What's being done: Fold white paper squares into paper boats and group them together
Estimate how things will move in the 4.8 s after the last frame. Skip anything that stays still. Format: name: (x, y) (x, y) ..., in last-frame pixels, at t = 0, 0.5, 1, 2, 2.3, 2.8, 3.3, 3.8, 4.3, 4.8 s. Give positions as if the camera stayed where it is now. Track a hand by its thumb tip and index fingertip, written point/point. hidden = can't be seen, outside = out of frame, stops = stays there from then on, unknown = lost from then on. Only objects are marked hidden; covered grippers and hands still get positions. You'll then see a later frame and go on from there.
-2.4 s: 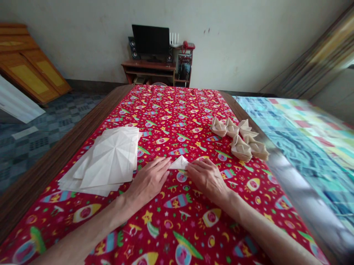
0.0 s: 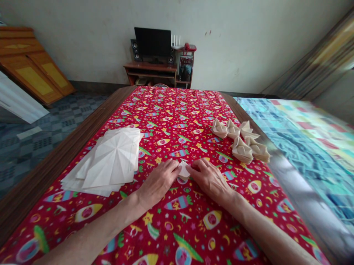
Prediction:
folded white paper boat: (184, 169) (184, 169) (183, 169) (184, 166) (183, 161) (183, 167) stops
left hand: (179, 174)/(183, 171) (178, 173)/(180, 176) (178, 169)/(175, 172) (177, 166)/(174, 166) (179, 165)/(178, 166) (178, 168)/(180, 168) (177, 169)/(177, 170) (178, 164)/(173, 168) (178, 168)/(176, 169) (176, 167)/(173, 171)
right hand: (192, 173)/(187, 170) (192, 175)/(188, 175) (189, 169)/(191, 172) (190, 166)/(193, 172) (185, 168)/(190, 177) (188, 170)/(186, 168) (189, 170)/(187, 173) (187, 167)/(189, 170) (186, 167)/(189, 174) (185, 167)/(189, 171)

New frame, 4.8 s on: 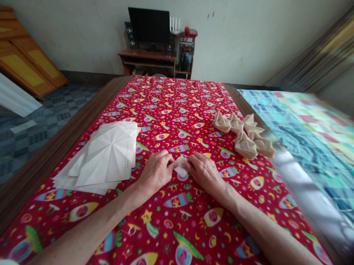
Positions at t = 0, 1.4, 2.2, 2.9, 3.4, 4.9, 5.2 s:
left hand: (176, 163)/(173, 167) (179, 163)/(179, 155) (179, 162)/(178, 164) (172, 153)/(171, 157) (163, 155)/(164, 161) (179, 168)/(179, 169) (180, 168)/(178, 170)
right hand: (185, 163)/(190, 167) (192, 164)/(191, 167) (190, 163)/(189, 165) (193, 161)/(192, 164) (199, 160)/(199, 164) (184, 170)/(184, 169) (185, 168)/(189, 173)

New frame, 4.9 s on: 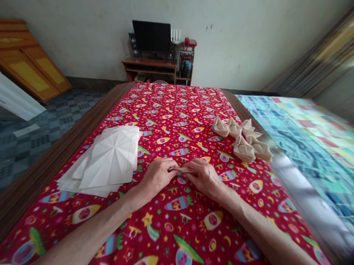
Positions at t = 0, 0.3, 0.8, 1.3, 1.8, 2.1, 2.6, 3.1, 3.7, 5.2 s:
folded white paper boat: (181, 170) (181, 171) (182, 169) (184, 166) (184, 166) (185, 157) (179, 172) (184, 179) (185, 177) (225, 147)
left hand: (179, 172)/(179, 172) (180, 171)/(178, 173) (175, 171)/(175, 170) (171, 165)/(170, 165) (173, 162)/(175, 164) (169, 153)/(170, 149) (175, 162)/(177, 157) (178, 172)/(183, 167) (178, 175)/(187, 164) (178, 170)/(185, 166)
right hand: (185, 173)/(184, 172) (185, 171)/(189, 176) (191, 171)/(193, 175) (196, 171)/(193, 168) (194, 170)/(192, 171) (198, 167)/(198, 172) (186, 174)/(184, 176) (187, 174)/(194, 182) (190, 172)/(194, 179) (229, 144)/(226, 145)

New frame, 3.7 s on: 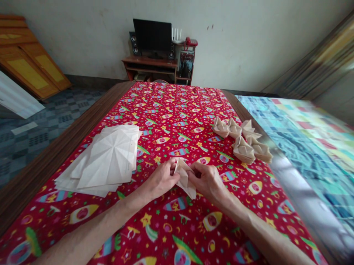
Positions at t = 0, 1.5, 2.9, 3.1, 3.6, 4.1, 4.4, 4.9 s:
folded white paper boat: (185, 177) (225, 148) stops
left hand: (177, 175)/(186, 164) (177, 170)/(184, 166) (124, 180)/(127, 165) (127, 179)/(129, 165) (125, 179)/(128, 165) (125, 180)/(129, 164) (124, 181)/(128, 164) (116, 171)/(121, 167)
right hand: (190, 172)/(193, 180) (229, 145)/(226, 146) (188, 186)/(187, 189) stops

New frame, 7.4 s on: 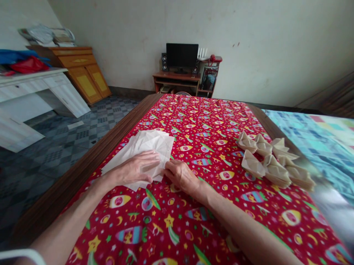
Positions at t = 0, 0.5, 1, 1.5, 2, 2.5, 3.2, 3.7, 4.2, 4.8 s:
creased white paper square: (153, 152) (153, 150) (153, 151) (189, 173) (204, 177) (205, 182) (206, 180) (204, 176) stops
left hand: (154, 178)/(160, 163) (157, 163)/(151, 169) (158, 168)/(162, 165) (149, 161)/(151, 161) (184, 208)/(197, 184) (188, 195)/(202, 193) (187, 189)/(190, 192) (187, 177)/(184, 181) (187, 177)/(182, 181) (187, 177)/(181, 182)
right hand: (163, 171)/(168, 175) (168, 179)/(169, 176) (168, 180)/(169, 182) (223, 194)/(218, 194) (235, 217)/(231, 216) (234, 204)/(219, 194) (227, 199)/(224, 205) (220, 181)/(227, 193) (219, 180)/(225, 189) (219, 181)/(226, 190)

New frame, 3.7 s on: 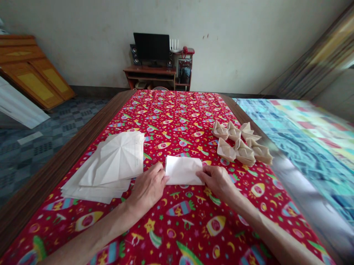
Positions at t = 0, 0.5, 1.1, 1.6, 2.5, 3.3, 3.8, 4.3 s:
left hand: (167, 175)/(164, 180) (167, 175)/(163, 180) (167, 175)/(161, 181) (175, 179)/(181, 174) (183, 197)/(193, 183) (170, 202)/(177, 184) (190, 187)/(193, 169) (179, 182)/(181, 163)
right hand: (199, 172)/(206, 182) (198, 171)/(204, 178) (198, 172)/(205, 179) (198, 172)/(205, 180) (203, 170)/(206, 175) (200, 203)/(192, 187) (198, 195)/(191, 185) (194, 184)/(190, 166)

